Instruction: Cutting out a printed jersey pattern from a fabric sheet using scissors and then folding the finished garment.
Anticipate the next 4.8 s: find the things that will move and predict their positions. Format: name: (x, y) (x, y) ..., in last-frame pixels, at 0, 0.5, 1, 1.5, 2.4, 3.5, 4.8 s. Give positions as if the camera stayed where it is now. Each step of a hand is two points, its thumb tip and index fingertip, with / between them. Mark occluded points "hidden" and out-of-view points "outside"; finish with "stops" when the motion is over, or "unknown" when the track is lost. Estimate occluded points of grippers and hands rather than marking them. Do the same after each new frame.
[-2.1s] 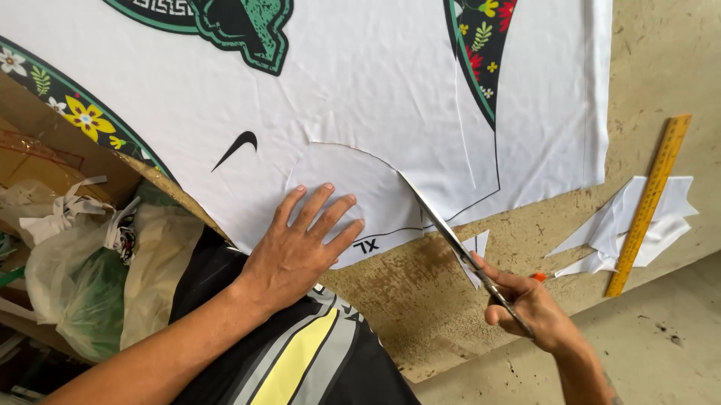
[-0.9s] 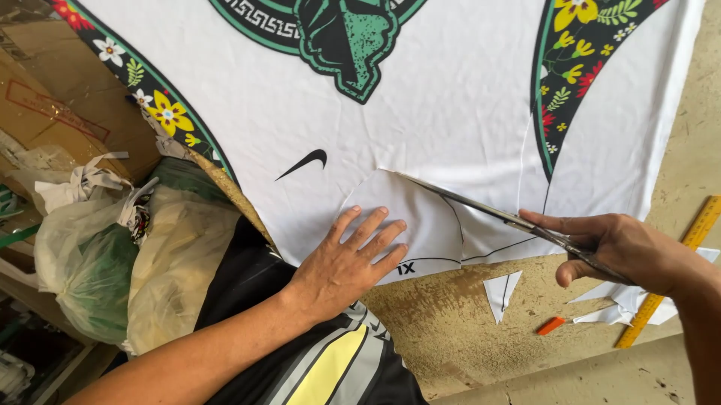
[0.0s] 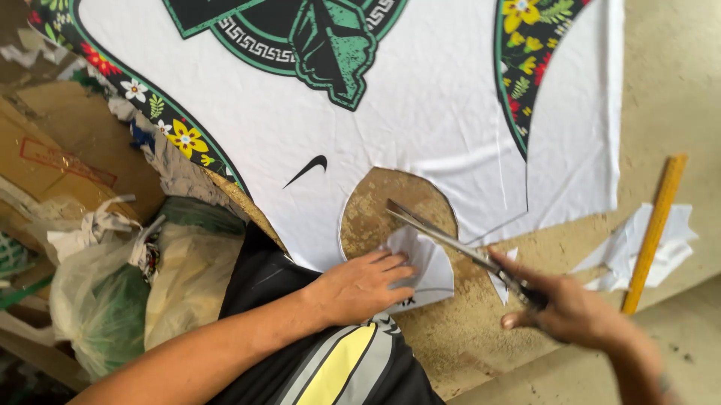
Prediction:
large metal scissors: (479, 259) (389, 338) (394, 286) (403, 281) (529, 303) (503, 243) (464, 183)
round white fabric cutout marked XL: (419, 268) (407, 293) stops
left hand: (391, 289)/(411, 285) (434, 243)/(459, 228) (432, 240)/(457, 224) (432, 239)/(457, 222) (438, 230)/(468, 228) (442, 227)/(469, 226) outside
right hand: (499, 327)/(493, 252) (374, 373)/(391, 336) (357, 310)/(395, 292) (363, 303)/(402, 288) (526, 342)/(521, 290) (491, 295)/(507, 247) (424, 226)/(466, 198)

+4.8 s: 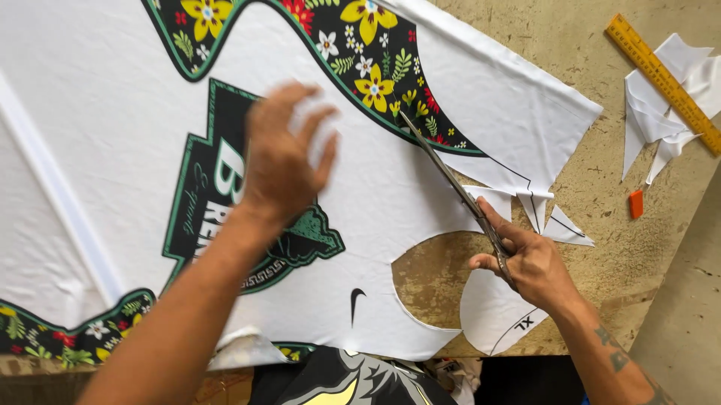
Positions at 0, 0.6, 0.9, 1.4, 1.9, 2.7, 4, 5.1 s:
large metal scissors: (467, 200) (432, 192) (415, 179) (401, 162) (380, 153) (389, 113) (486, 72) (393, 27)
left hand: (336, 132)/(336, 112) (226, 13)/outside (225, 16)/outside (223, 16)/outside (226, 18)/outside (230, 27)/outside (232, 27)/outside (237, 35)/outside
right hand: (471, 262)/(480, 207) (415, 255)/(447, 196) (390, 244)/(426, 192) (362, 221)/(416, 177) (335, 196)/(387, 171) (368, 150)/(393, 130) (505, 95)/(468, 70) (405, 67)/(391, 13)

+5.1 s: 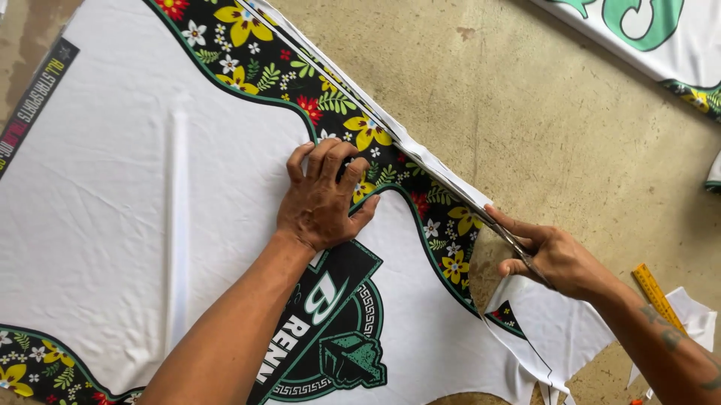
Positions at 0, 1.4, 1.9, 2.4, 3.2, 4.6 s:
large metal scissors: (490, 223) (475, 218) (418, 163) (376, 130) (325, 93) outside
left hand: (375, 195)/(362, 166) (219, 38)/(197, 14) (166, 32)/outside (150, 21)/(144, 23) (160, 35)/(131, 7) (175, 37)/outside
right hand: (497, 263)/(486, 205) (508, 279)/(496, 219) (441, 225)/(441, 174) (413, 195)/(415, 146) (378, 170)/(388, 110) (254, 59)/(277, 22)

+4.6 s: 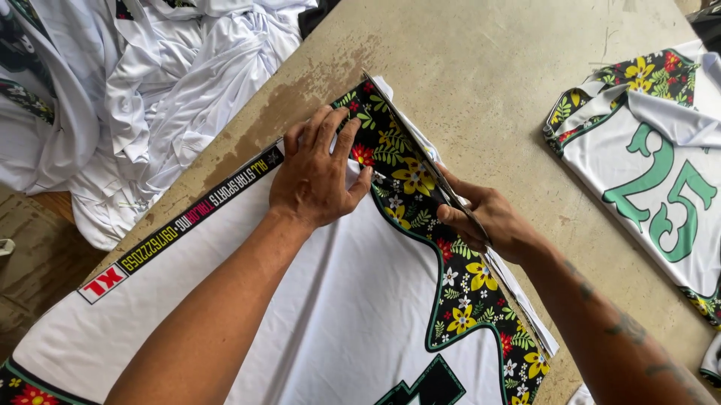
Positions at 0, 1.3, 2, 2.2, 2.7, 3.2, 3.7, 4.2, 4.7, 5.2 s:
large metal scissors: (439, 180) (577, 401) outside outside outside stops
jersey front panel with BRENN logo: (327, 326) (339, 326) (367, 252) (409, 184) (397, 340) (365, 352) (596, 274) (536, 257) (425, 276) (389, 299)
white offcut with floral corner: (581, 396) outside hidden hidden hidden hidden hidden hidden hidden hidden
thin white fabric strip: (501, 276) (606, 373) outside outside hidden hidden hidden hidden hidden hidden
left hand: (368, 170)/(359, 121) (386, 177)/(392, 123) (470, 296)/(493, 229) (418, 365)/(452, 332) outside/(366, 394) (316, 352)/(290, 354) outside (445, 261)/(443, 219) (295, 335)/(293, 293) (448, 180)/(447, 157)
right hand: (436, 212)/(439, 174) outside/(566, 403) outside outside outside outside outside outside outside outside/(666, 402)

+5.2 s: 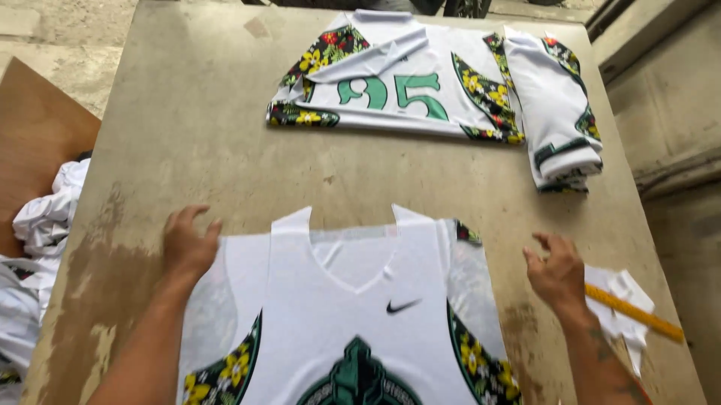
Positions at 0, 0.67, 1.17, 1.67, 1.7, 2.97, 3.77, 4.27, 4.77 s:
jersey back panel with number 25: (394, 84) (386, 98) (369, 106) (365, 177) (358, 191) (352, 344) (350, 390) stops
yellow ruler: (631, 312) (631, 312) (631, 312) (631, 312) (631, 312) (631, 312) (631, 312) (586, 290) (658, 283)
left hand: (216, 222)/(207, 209) (279, 138)/(284, 138) (235, 50)/(245, 44) outside/(6, 53) outside/(6, 53) outside (287, 362)/(280, 337) (527, 360)/(537, 332) (589, 390)/(579, 366)
right hand: (527, 251)/(535, 235) (488, 169)/(485, 151) (488, 168)/(487, 161) (607, 97)/(604, 86) (591, 104)/(596, 101) outside outside (644, 323)/(642, 306) (668, 363)/(672, 358)

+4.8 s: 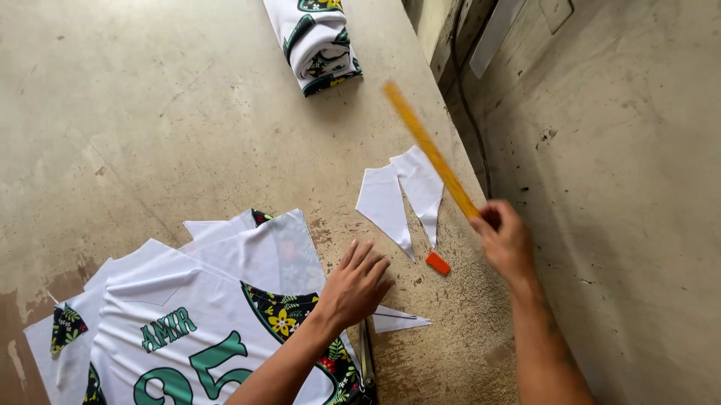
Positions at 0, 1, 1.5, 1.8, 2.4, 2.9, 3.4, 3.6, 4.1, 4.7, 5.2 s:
jersey front panel with BRENN logo: (220, 228) (220, 228) (220, 228) (220, 228) (220, 228) (220, 228) (220, 228) (230, 218) (230, 350) (249, 334) (236, 336)
jersey back panel with number 25: (191, 332) (191, 332) (191, 332) (191, 332) (191, 332) (191, 332) (191, 332) (203, 345) (164, 395) (178, 367) (157, 266)
yellow ruler: (433, 153) (444, 200) (449, 221) stops
pointed white fabric piece: (383, 205) (357, 227) (326, 231) (307, 288) (212, 400) (234, 403) (234, 403) (234, 403) hidden hidden hidden
pointed white fabric piece: (420, 189) (397, 191) (328, 225) (316, 289) (219, 401) outside outside outside hidden hidden hidden
left hand: (393, 279)/(388, 259) (339, 211)/(335, 203) (325, 225)/(325, 214) (303, 269)/(305, 250) (175, 403)/(167, 384) outside (249, 267)/(270, 236) (281, 233)/(295, 228) (124, 323)/(124, 298) (104, 321)/(98, 321) (138, 356)/(155, 347)
right hand: (468, 226)/(475, 220) (400, 167)/(403, 164) (328, 263)/(327, 232) (331, 296)/(334, 261) (234, 397)/(244, 377) (326, 380)/(354, 353) (332, 379)/(358, 364) (363, 364)/(370, 353) outside outside outside

